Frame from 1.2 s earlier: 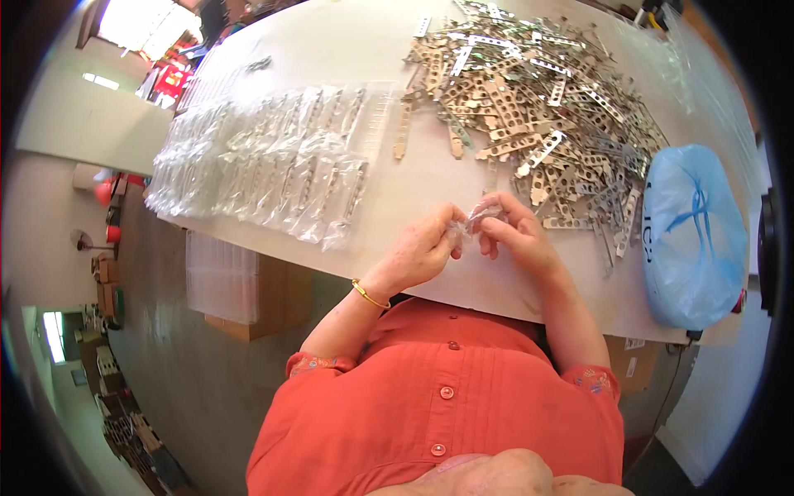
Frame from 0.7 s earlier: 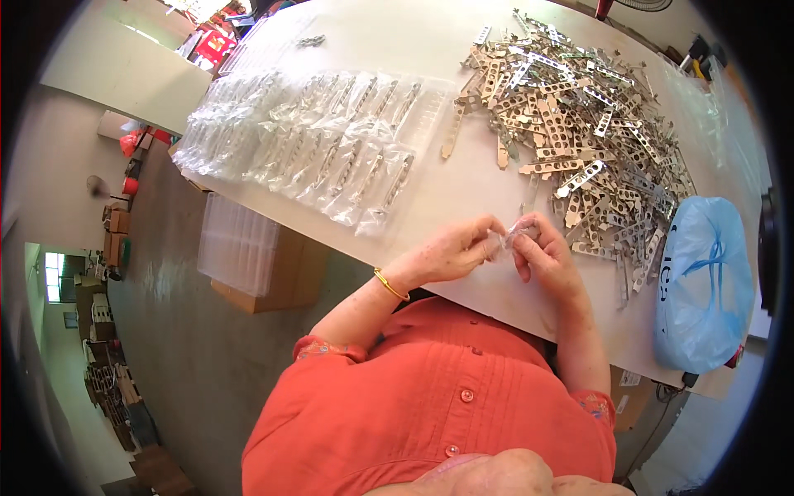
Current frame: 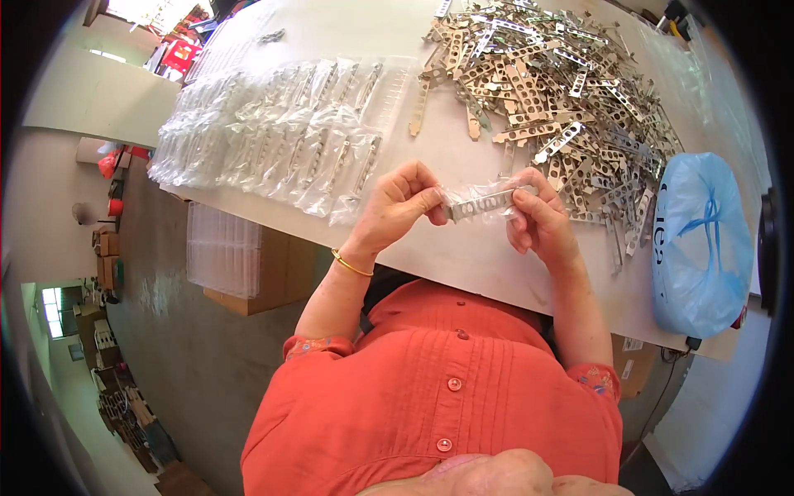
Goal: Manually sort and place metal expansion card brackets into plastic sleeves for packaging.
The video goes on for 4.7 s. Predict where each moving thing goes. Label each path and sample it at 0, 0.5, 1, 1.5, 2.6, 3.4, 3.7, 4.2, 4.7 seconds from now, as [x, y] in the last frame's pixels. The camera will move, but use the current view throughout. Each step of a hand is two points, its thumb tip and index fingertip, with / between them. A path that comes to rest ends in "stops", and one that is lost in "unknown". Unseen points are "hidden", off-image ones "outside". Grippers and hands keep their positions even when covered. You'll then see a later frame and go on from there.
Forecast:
metal bracket in clear plastic sleeve: [480, 203] [480, 198] [475, 196] [479, 190] [479, 191] [470, 208] [476, 215] [416, 126] [386, 64]
left hand: [443, 193]/[440, 195] [449, 197]/[455, 205] [431, 193]/[434, 206] [439, 185]/[439, 200] [442, 188]/[446, 185] [430, 192]/[433, 182] [462, 224]/[460, 218] [403, 153]/[402, 150] [378, 78]/[374, 80]
right hand: [520, 195]/[512, 187] [520, 189]/[514, 180] [515, 191]/[510, 184] [512, 190]/[507, 184] [520, 185]/[515, 178] [498, 203]/[496, 197] [491, 215]/[487, 207] [496, 208]/[487, 179] [480, 224]/[470, 204]

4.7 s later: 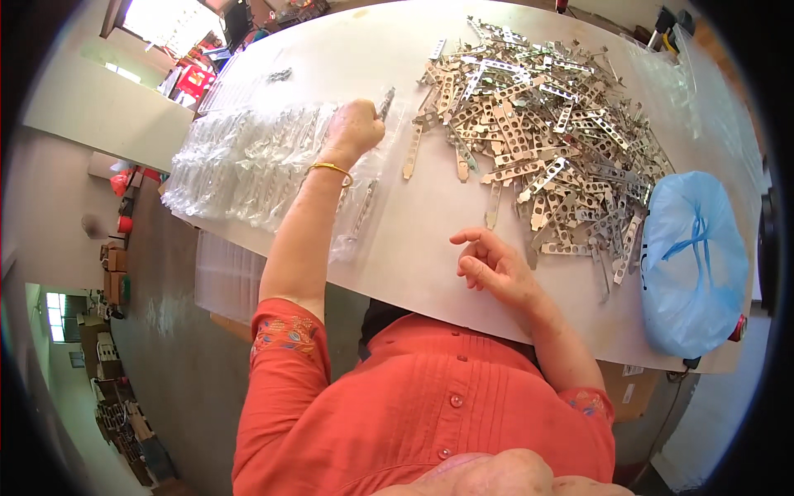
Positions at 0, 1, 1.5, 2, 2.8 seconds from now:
metal bracket in clear plastic sleeve: [383, 109] [388, 127] [391, 137] stops
left hand: [376, 122]/[373, 123] [402, 135]/[398, 135] [288, 383]/[296, 366] [186, 421]/[236, 412] [182, 408]/[198, 395]
right hand: [466, 262]/[458, 243] [456, 272]/[448, 261] [456, 260]/[448, 255] [461, 253]/[451, 249] [465, 269]/[458, 260]

